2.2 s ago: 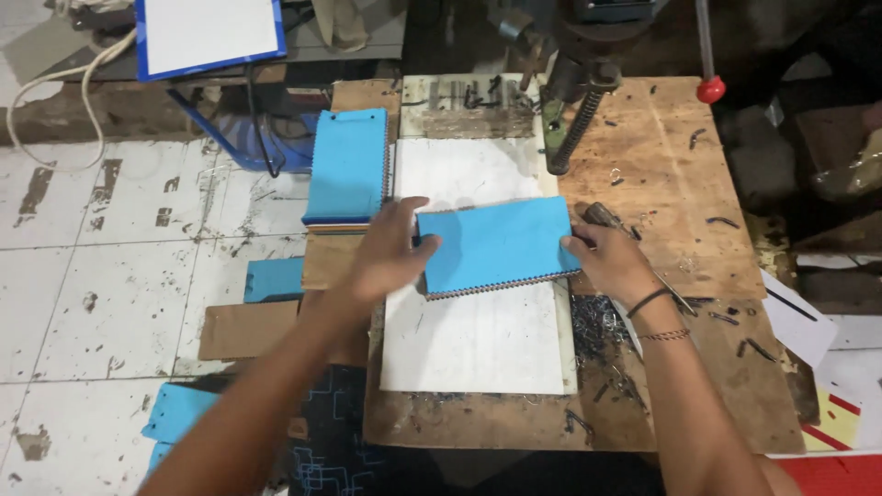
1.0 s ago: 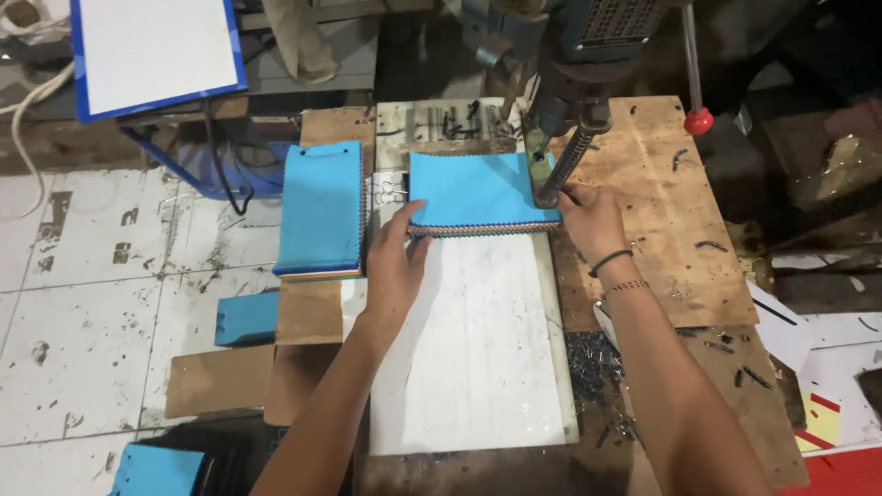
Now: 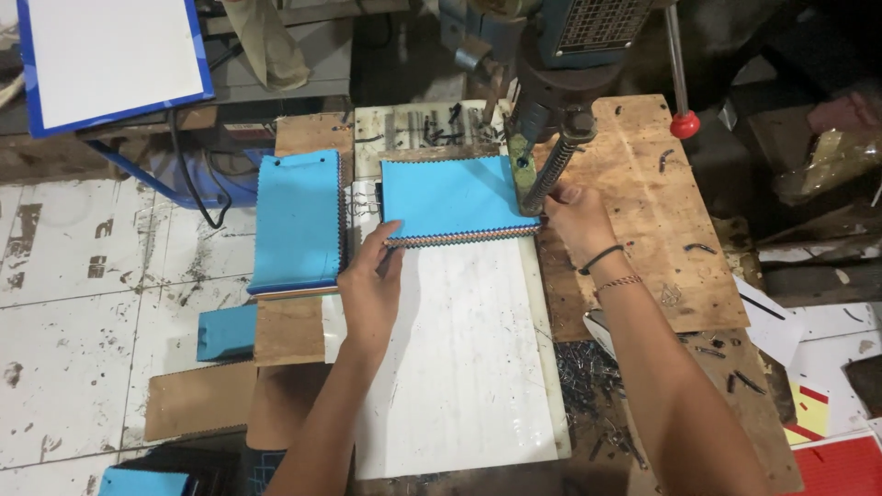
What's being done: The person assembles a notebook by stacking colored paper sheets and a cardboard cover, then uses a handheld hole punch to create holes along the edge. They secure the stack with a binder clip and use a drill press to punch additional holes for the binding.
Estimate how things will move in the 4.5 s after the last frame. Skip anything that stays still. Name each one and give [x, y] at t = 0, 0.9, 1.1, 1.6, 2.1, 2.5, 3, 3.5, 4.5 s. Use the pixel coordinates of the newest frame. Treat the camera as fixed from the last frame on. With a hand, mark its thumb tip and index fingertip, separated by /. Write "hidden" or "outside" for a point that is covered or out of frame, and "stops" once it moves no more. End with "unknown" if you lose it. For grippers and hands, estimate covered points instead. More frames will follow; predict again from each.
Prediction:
drill press feed handle with red knobs: [677, 58] [677, 58] [677, 58] [677, 58] [677, 58] [677, 58] [677, 58] [677, 58] outside
left hand: [399, 257]/[394, 225] [401, 253]/[402, 227] [401, 251]/[402, 226] [398, 246]/[406, 224] [397, 248]/[407, 225] [398, 249]/[408, 224] [398, 251]/[403, 226] [484, 255]/[467, 185] [499, 255]/[480, 174]
right hand: [536, 199]/[538, 190] [536, 241]/[548, 218] [534, 241]/[542, 225] [533, 238]/[540, 224] [549, 207]/[545, 196] [534, 201]/[537, 186] [531, 203]/[537, 188] [527, 205]/[532, 193] outside

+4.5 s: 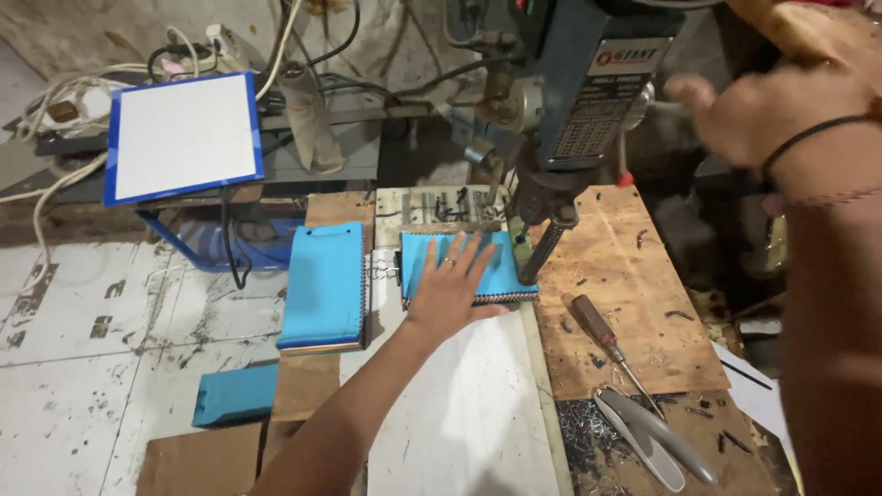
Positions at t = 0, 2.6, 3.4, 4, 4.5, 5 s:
left hand: [507, 313]/[492, 243] [452, 307]/[427, 250] stops

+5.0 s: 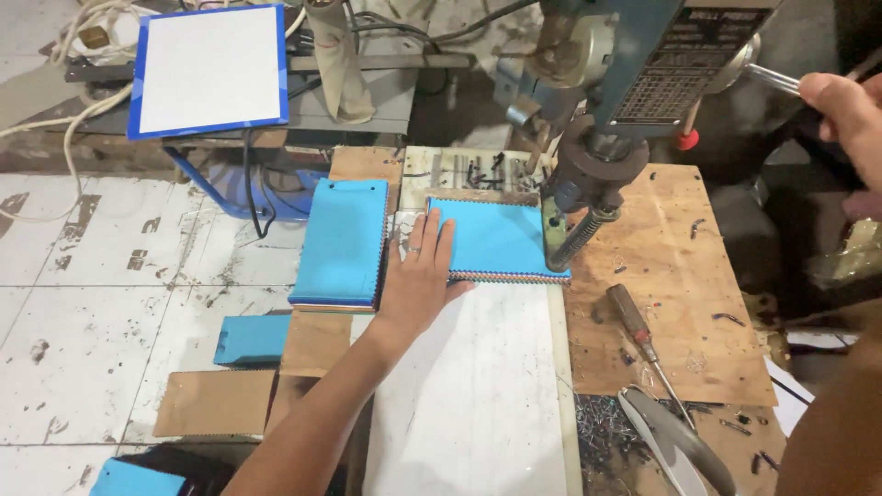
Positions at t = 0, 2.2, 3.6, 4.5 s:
drill press feed handle with red knobs: [776, 80] [777, 89] [767, 96] [764, 99]
right hand: [810, 76]/[830, 129] [791, 104]/[774, 119] [787, 111]/[808, 163] [786, 114]/[805, 175]

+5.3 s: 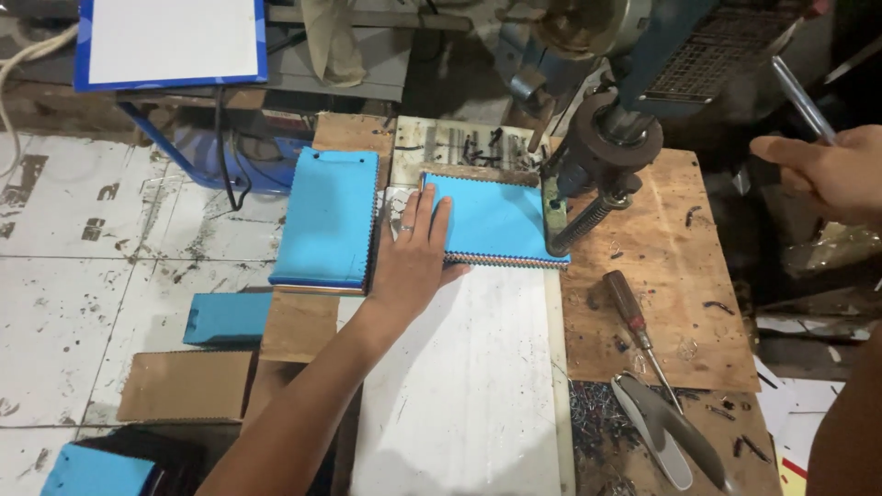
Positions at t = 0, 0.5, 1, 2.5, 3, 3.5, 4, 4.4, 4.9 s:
drill press feed handle with red knobs: [802, 101] [802, 101] [798, 104] [782, 111] [779, 112] stops
right hand: [755, 135]/[827, 187] [773, 131]/[814, 191] [774, 128]/[801, 189] [760, 125]/[798, 187] [758, 123]/[786, 193] [757, 124]/[775, 190] [758, 123]/[782, 190] [756, 121]/[772, 189] [754, 122]/[774, 188]

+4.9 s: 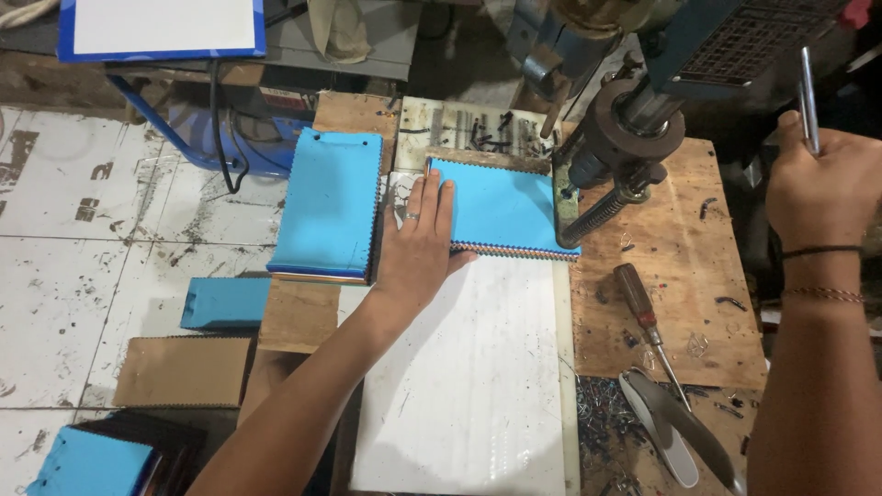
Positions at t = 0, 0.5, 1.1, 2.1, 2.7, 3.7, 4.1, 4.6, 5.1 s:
drill press feed handle with red knobs: [810, 101] [805, 102] [800, 101] [793, 101] [788, 100] [768, 98] [754, 89] stops
right hand: [787, 110]/[807, 182] [782, 107]/[795, 180] [778, 105]/[790, 178] [759, 106]/[744, 129] [755, 100]/[770, 84] [751, 108]/[740, 117] [741, 110]/[740, 116] [746, 110]/[733, 133] [748, 109]/[739, 148]

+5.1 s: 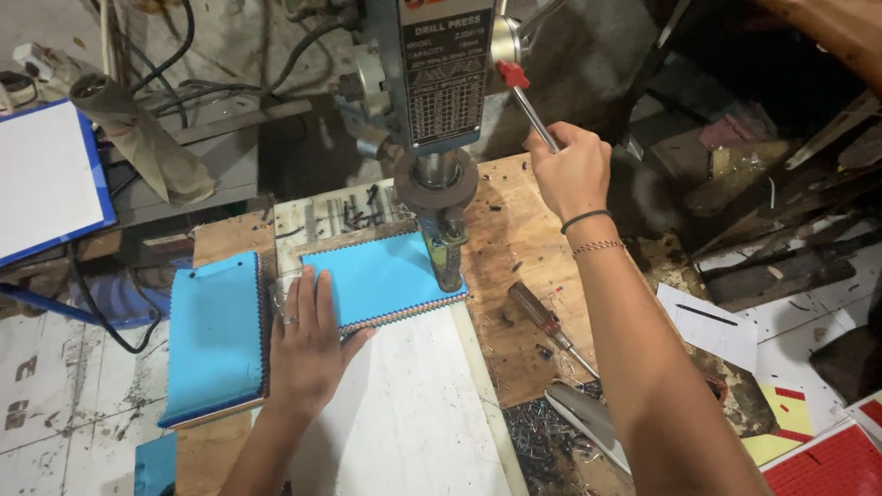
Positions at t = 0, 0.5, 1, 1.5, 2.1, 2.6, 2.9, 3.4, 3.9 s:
right hand: [535, 132]/[545, 164] [536, 138]/[532, 148] [533, 141]/[529, 152] [530, 140]/[528, 154] [530, 145]/[524, 160] [527, 138]/[519, 154] [525, 134]/[519, 149] [526, 125]/[519, 158] [521, 112]/[509, 150]

